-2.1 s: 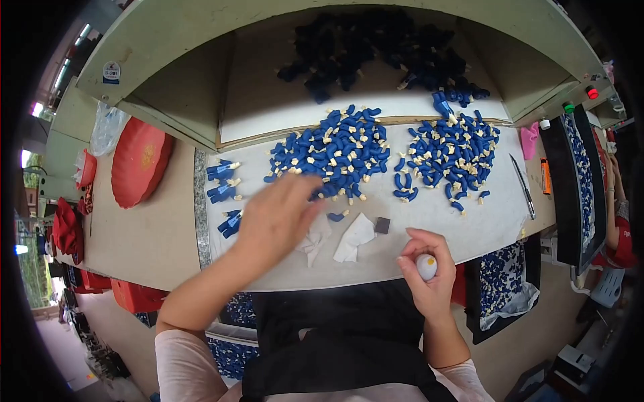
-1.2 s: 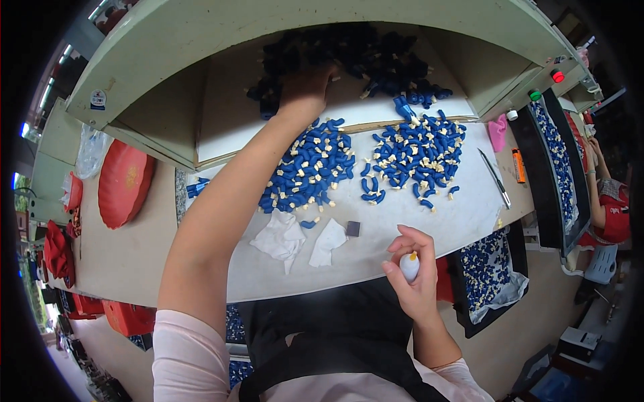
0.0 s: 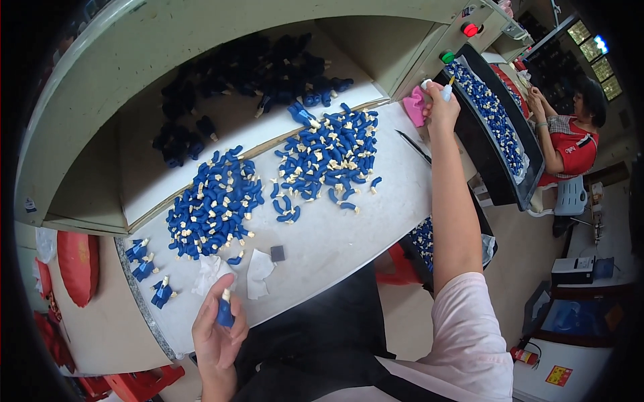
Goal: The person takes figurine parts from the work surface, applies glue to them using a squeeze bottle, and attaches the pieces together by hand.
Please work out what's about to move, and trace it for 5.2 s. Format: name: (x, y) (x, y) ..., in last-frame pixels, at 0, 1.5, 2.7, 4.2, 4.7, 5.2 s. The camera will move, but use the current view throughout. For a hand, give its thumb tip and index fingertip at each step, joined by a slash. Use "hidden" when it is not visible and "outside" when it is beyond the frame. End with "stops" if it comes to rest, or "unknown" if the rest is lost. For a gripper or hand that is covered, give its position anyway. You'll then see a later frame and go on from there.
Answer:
glue squeeze bottle with yellow nozzle: (447, 92) (301, 329) (303, 335) (311, 317) (263, 266) (290, 302)
blue suited figurine body: (225, 312) (251, 313) (247, 306) (243, 304) (188, 297) (240, 296)
small blue figurine arm: (234, 260) (234, 260) (234, 260) (234, 260) (235, 261) (236, 295)
left hand: (208, 304)/(227, 275) (237, 315)/(251, 296) (237, 311)/(243, 287) (230, 307)/(241, 283) (176, 302)/(180, 279) (227, 298)/(236, 276)
right hand: (429, 83)/(430, 84) (289, 343)/(302, 323) (291, 351)/(298, 329) (297, 334)/(315, 306) (268, 256)/(246, 254) (263, 296)/(250, 285)

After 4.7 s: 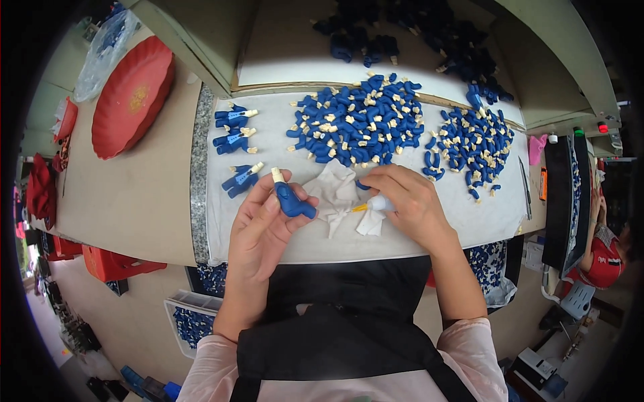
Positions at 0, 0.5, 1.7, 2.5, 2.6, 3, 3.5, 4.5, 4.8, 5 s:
glue squeeze bottle with yellow nozzle: (379, 204) (425, 253) (409, 283) (404, 288) (403, 288) (404, 289) (415, 273) (428, 288) (426, 241) (415, 232)
blue suited figurine body: (289, 198) (365, 224) (374, 236) (375, 240) (374, 240) (375, 241) (378, 236) (380, 240) (379, 248) (376, 249)
small blue figurine arm: (362, 185) (380, 221) (384, 235) (385, 240) (384, 240) (384, 241) (386, 236) (374, 245) (376, 256) (376, 257)
left hand: (270, 197)/(287, 172) (351, 220)/(366, 201) (366, 239)/(373, 217) (369, 244)/(376, 226) (369, 242)/(375, 223) (369, 244)/(376, 226) (372, 235)/(378, 217) (362, 234)/(383, 212) (365, 245)/(385, 218) (365, 247)/(374, 212)
right hand: (387, 196)/(373, 184) (386, 235)/(392, 218) (392, 252)/(391, 235) (390, 255)/(393, 246) (390, 255)/(393, 246) (390, 256)/(393, 246) (393, 248)/(392, 235) (392, 267)/(408, 260) (389, 247)/(407, 235) (382, 245)/(399, 230)

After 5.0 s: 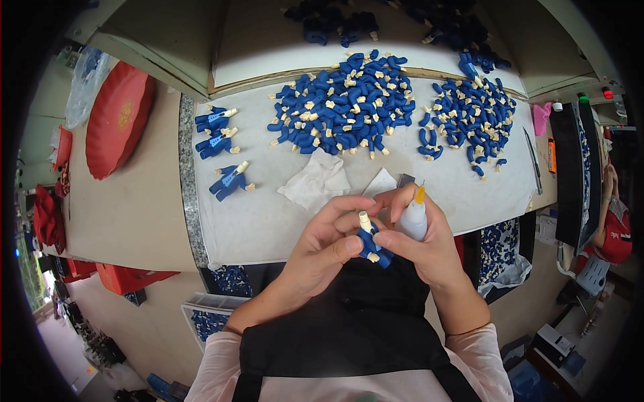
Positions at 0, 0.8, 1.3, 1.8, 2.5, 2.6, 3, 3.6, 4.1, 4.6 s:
glue squeeze bottle with yellow nozzle: (413, 219) (403, 219) (400, 218) (419, 224) (443, 231) (440, 226) (456, 253) (430, 278) (427, 278) (421, 278)
blue suited figurine body: (371, 241) (370, 242) (368, 241) (368, 234) (369, 224) (367, 224) (363, 233) (362, 243) (363, 242) (363, 237)
small blue figurine arm: (366, 252) (364, 251) (363, 250) (360, 242) (355, 232) (352, 229) hidden hidden hidden hidden

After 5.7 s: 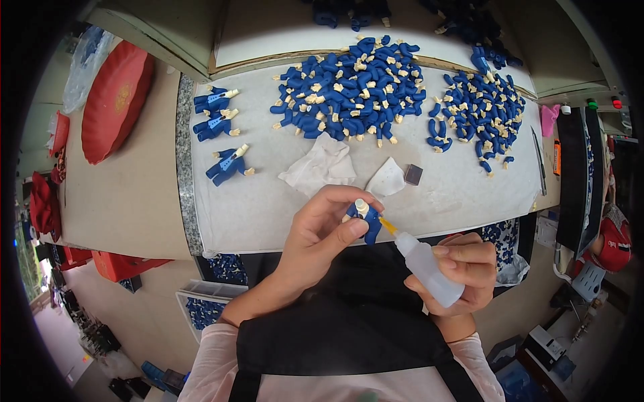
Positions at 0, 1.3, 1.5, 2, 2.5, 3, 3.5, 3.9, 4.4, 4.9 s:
glue squeeze bottle with yellow nozzle: (429, 269) (443, 239) (441, 239) (436, 237) (435, 247) (412, 272) (408, 270) (414, 262) (420, 237) (421, 234)
blue suited figurine body: (367, 220) (385, 222) (384, 224) (383, 222) (388, 231) (391, 233) (389, 232) (390, 230) (384, 221) (385, 218)
small blue figurine arm: (351, 212) (368, 218) (365, 221) hidden hidden hidden hidden hidden (367, 226) (368, 223)
small blue figurine arm: (485, 167) (401, 222) (397, 222) (393, 221) (396, 228) (398, 233) (395, 231) (397, 230) (397, 223) (397, 220)
left hand: (365, 227)/(369, 200) (378, 231)/(381, 205) (377, 233)/(381, 212) (377, 229)/(381, 214) (378, 235)/(386, 221) (380, 239)/(388, 223) unknown
right hand: (396, 283)/(445, 263) (409, 232)/(413, 221) (404, 232)/(410, 222) (403, 233)/(407, 221) (404, 247)/(408, 227) (407, 251)/(407, 228) (402, 243)/(403, 228) (403, 240)/(406, 226) (400, 230)/(404, 221) (401, 228)/(405, 218)

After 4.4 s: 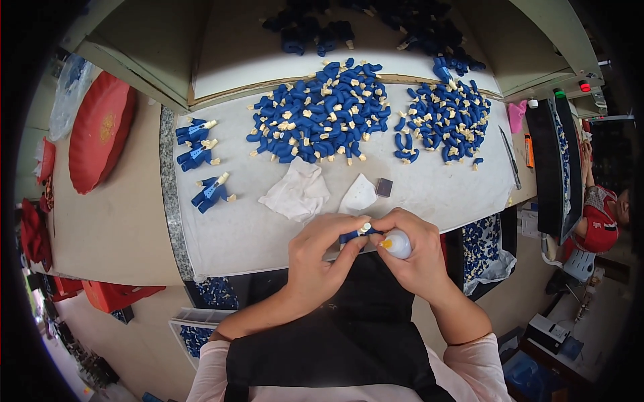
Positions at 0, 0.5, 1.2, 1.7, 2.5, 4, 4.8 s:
right hand: (377, 239)/(379, 230) (378, 237)/(381, 227) (379, 242)/(381, 227) (375, 240)/(380, 229) (373, 243)/(379, 235) (359, 250)/(373, 221) (366, 230)/(372, 217)

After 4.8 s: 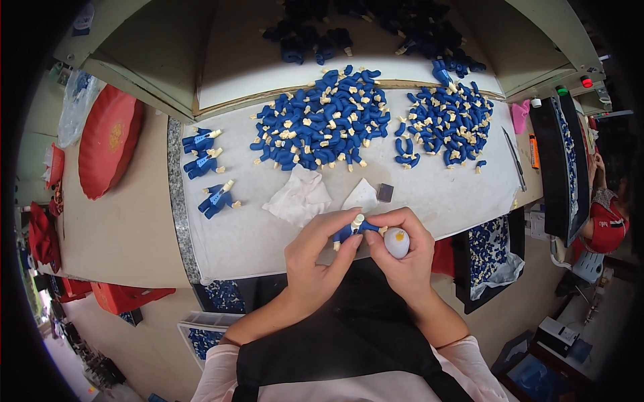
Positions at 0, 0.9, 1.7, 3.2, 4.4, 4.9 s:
glue squeeze bottle with yellow nozzle: (396, 241) (401, 246) (446, 237) (461, 232) (413, 244) (451, 259)
blue suited figurine body: (355, 227) (358, 234) (217, 217) hidden (215, 210) (215, 210)
small blue figurine arm: (339, 238) (340, 244) (210, 211) hidden (211, 202) (211, 202)
small blue figurine arm: (372, 228) (374, 234) (231, 220) hidden (229, 215) (229, 215)
blue suited figurine body: hidden hidden hidden (374, 56) (359, 227) (367, 245)
left hand: (355, 237)/(351, 213) (355, 241)/(357, 221) (228, 217)/(219, 196) (388, 59)/(383, 45) (351, 219)/(368, 196) (352, 244)/(370, 216)
right hand: (367, 234)/(373, 222) (370, 238)/(374, 229) (421, 231)/(424, 219) (443, 238)/(460, 215) (407, 258)/(410, 205) (435, 271)/(462, 244)

